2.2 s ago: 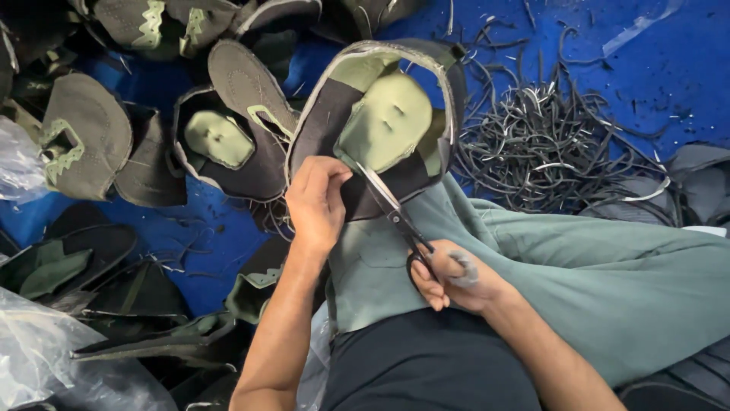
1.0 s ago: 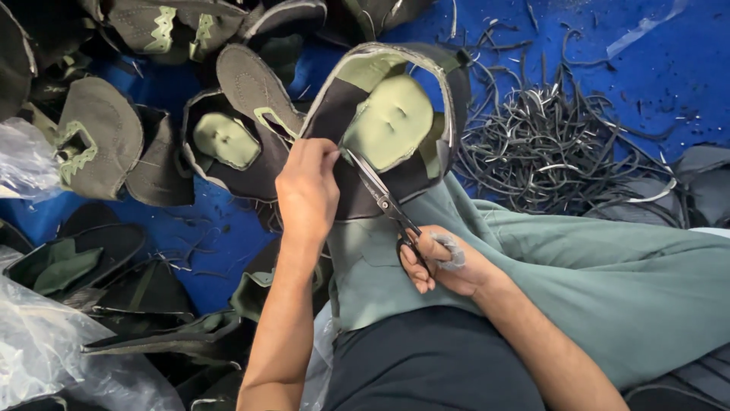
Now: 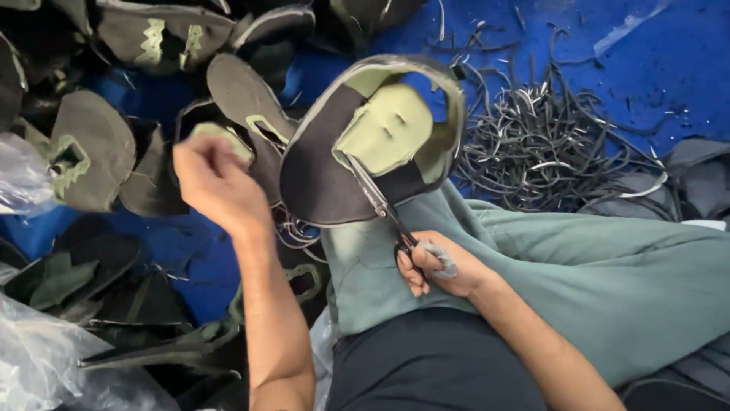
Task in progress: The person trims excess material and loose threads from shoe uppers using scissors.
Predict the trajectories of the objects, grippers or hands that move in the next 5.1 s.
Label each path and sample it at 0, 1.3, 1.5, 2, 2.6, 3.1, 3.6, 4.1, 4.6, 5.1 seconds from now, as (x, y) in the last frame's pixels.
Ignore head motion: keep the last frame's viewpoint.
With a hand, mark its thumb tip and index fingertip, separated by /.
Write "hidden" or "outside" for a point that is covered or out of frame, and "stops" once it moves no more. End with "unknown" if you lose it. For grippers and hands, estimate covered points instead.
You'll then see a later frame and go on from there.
black-handled scissors: (383, 211) (504, 169) (509, 158) (497, 164) (516, 161) (422, 209) (443, 189) (443, 190) (492, 174) (483, 162)
dark olive shoe upper with green lining: (372, 139) (381, 124) (389, 149) (399, 151) (403, 134) (299, 77) (395, 116) (391, 112) (394, 144) (383, 164)
left hand: (243, 140)/(246, 138) (363, 238)/(372, 222) (374, 248)/(387, 237) (372, 172)/(336, 115) (401, 222)/(401, 186) (346, 202)/(346, 146) (369, 214)/(417, 162) (369, 211)/(408, 158) (361, 231)/(402, 185) (315, 199)/(297, 174)
right hand: (419, 251)/(409, 266) (483, 216)/(461, 198) (468, 195)/(458, 187) (463, 193)/(447, 198) (444, 201)/(461, 180) (407, 261)/(434, 237) (414, 240)/(455, 225) (419, 243)/(456, 228) (450, 214)/(458, 212) (429, 201)/(442, 180)

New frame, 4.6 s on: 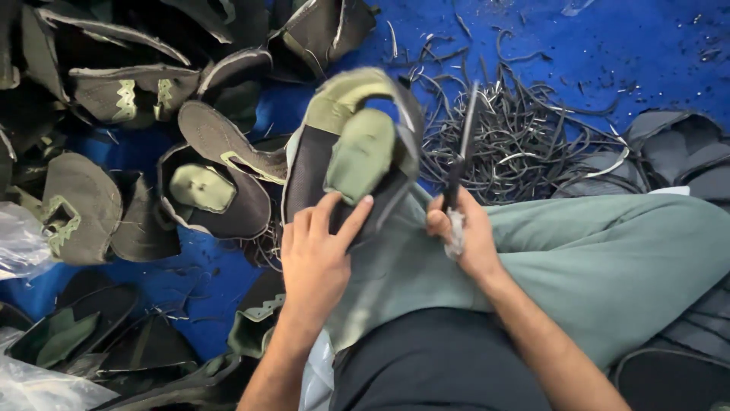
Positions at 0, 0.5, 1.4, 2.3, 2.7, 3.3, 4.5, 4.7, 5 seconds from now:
black-handled scissors: (459, 169) (448, 158) (453, 160) (455, 155) (467, 173) (466, 154) (510, 152) (506, 136) (508, 146)
dark olive shoe upper with green lining: (354, 158) (355, 176) (351, 174) (349, 172) (349, 174) (357, 146) (384, 192) (393, 195) (344, 128)
left hand: (339, 246)/(367, 195) (288, 223)/(264, 202) (273, 176)/(272, 175) (322, 226)/(316, 228) (359, 219)/(349, 187) (326, 273)/(360, 231) (345, 253)/(328, 221) (351, 252)/(334, 222) (338, 189)/(311, 165)
right hand: (425, 214)/(434, 211) (404, 205)/(413, 182) (410, 198)/(423, 192) (409, 197)/(423, 188) (413, 203)/(427, 193) (451, 191)/(430, 179) (433, 195)/(463, 169) (450, 175)/(471, 169) (495, 158)/(491, 166)

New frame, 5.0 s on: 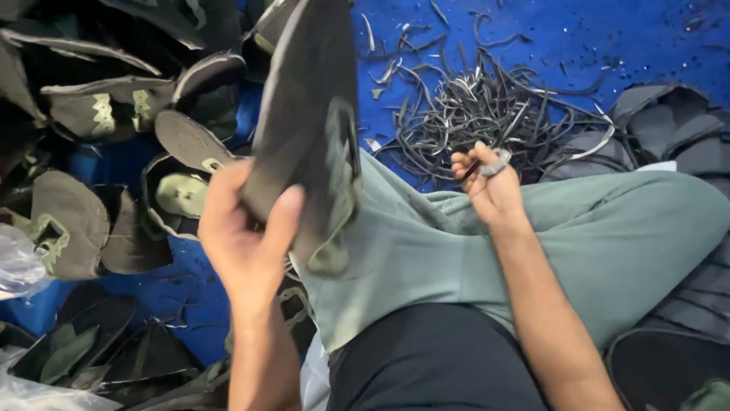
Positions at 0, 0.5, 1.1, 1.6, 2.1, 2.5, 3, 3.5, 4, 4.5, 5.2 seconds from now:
black-handled scissors: (488, 135) (479, 152) (459, 155) (272, 236) (263, 215) (345, 179) (434, 139) (377, 213) (375, 247) (361, 240) (364, 205)
dark olive shoe upper with green lining: (180, 196) (180, 196) (121, 86) (115, 98) (86, 126) (29, 180) (311, 183) (324, 170) (327, 169) (334, 167) (337, 172)
left hand: (307, 193)/(279, 171) (465, 112)/(465, 44) (125, 148)/(110, 139) (67, 152)/(21, 144) (32, 181)/outside outside (266, 181)/(252, 169) (295, 217)/(271, 201) (302, 213)/(289, 213) (293, 203)/(277, 187) (270, 199)/(259, 192)
right hand: (477, 148)/(473, 156) (463, 160)/(456, 164) (439, 169)/(429, 182) (348, 227)/(310, 305) (326, 215)/(307, 275) (273, 190)/(269, 238) (444, 185)/(423, 203) (397, 269)/(402, 266) (436, 267)/(418, 291) (414, 263)/(407, 284) (401, 244)/(392, 263)

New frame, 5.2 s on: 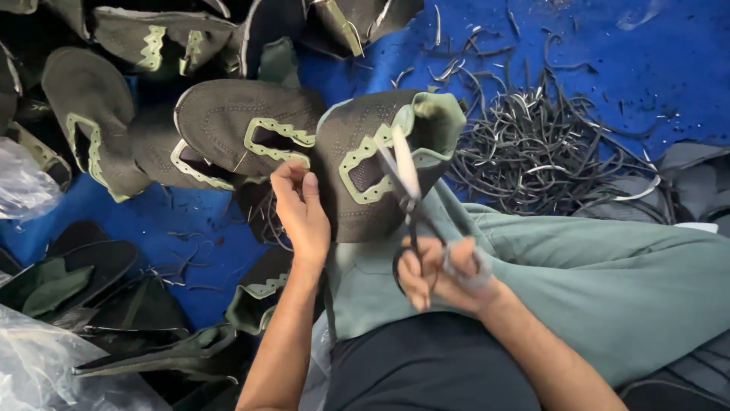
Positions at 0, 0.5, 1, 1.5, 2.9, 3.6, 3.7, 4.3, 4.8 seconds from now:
black-handled scissors: (411, 203) (502, 186) (504, 168) (420, 243) (403, 236) (370, 217) (358, 199) (476, 155) (481, 144)
dark olive shoe upper with green lining: (382, 163) (373, 108) (381, 158) (381, 153) (383, 153) (381, 158) (380, 162) (377, 158) (381, 146)
left hand: (311, 174)/(301, 164) (338, 209)/(322, 205) (355, 218)/(337, 192) (358, 191)/(358, 186) (324, 179)/(322, 168) (291, 184)/(288, 188) (293, 185)/(291, 188) (354, 183)/(317, 138) (342, 220)/(332, 188)
right hand: (443, 251)/(423, 267) (478, 249)/(452, 229) (436, 208)/(453, 204) (468, 295)/(446, 302) (460, 273)/(437, 293) (412, 252)/(403, 272) (391, 238)/(394, 256) (427, 201)/(445, 184) (437, 177)/(443, 175)

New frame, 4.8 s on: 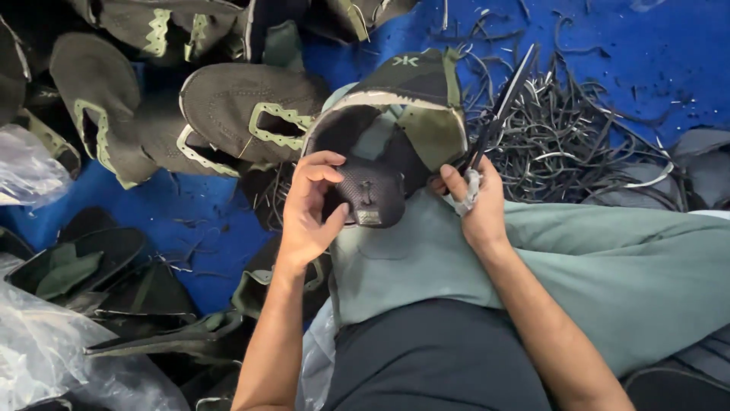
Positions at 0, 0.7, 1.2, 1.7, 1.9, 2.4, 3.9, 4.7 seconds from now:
black-handled scissors: (487, 135) (509, 189) (502, 162) (516, 168) (516, 150) (512, 147) (518, 155) (512, 155)
dark olive shoe upper with green lining: (386, 137) (364, 163) (325, 152) (318, 171) (340, 203) (368, 215) (405, 163) (395, 165)
left hand: (345, 212)/(336, 178) (375, 213)/(378, 157) (389, 208)/(389, 193) (371, 223)/(369, 211) (371, 232)/(365, 207) (265, 191)/(329, 170) (337, 182)/(307, 129) (340, 175)/(308, 138)
right hand: (442, 168)/(447, 166) (446, 195)/(452, 188) (442, 217)/(450, 188) (453, 231)/(457, 191) (458, 214)/(457, 177) (466, 183)/(466, 170) (451, 190)/(461, 164) (446, 195)/(458, 172)

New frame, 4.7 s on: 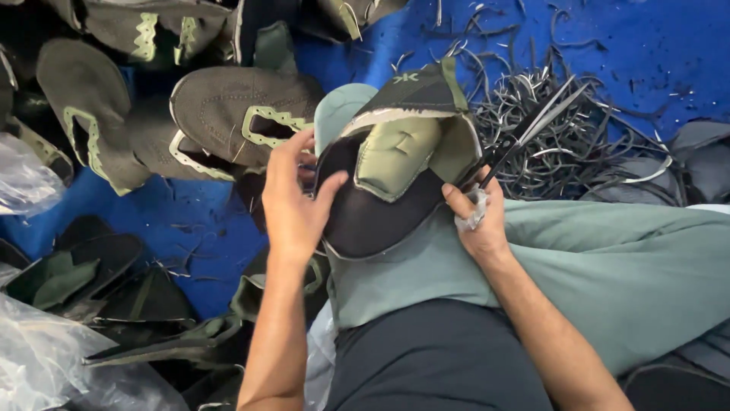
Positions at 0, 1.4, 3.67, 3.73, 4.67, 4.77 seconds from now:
black-handled scissors: (510, 148) (571, 171) hidden hidden hidden hidden
dark olive shoe upper with green lining: (394, 160) (393, 148) (347, 62) (351, 54) (357, 43) (357, 43)
left hand: (338, 170)/(306, 133) (409, 118)/(412, 104) (373, 109)/(391, 102) (377, 110)/(397, 100) (442, 83)/(432, 54) (421, 82)/(414, 38)
right hand: (445, 189)/(456, 166) (536, 181)/(517, 197) outside outside unknown

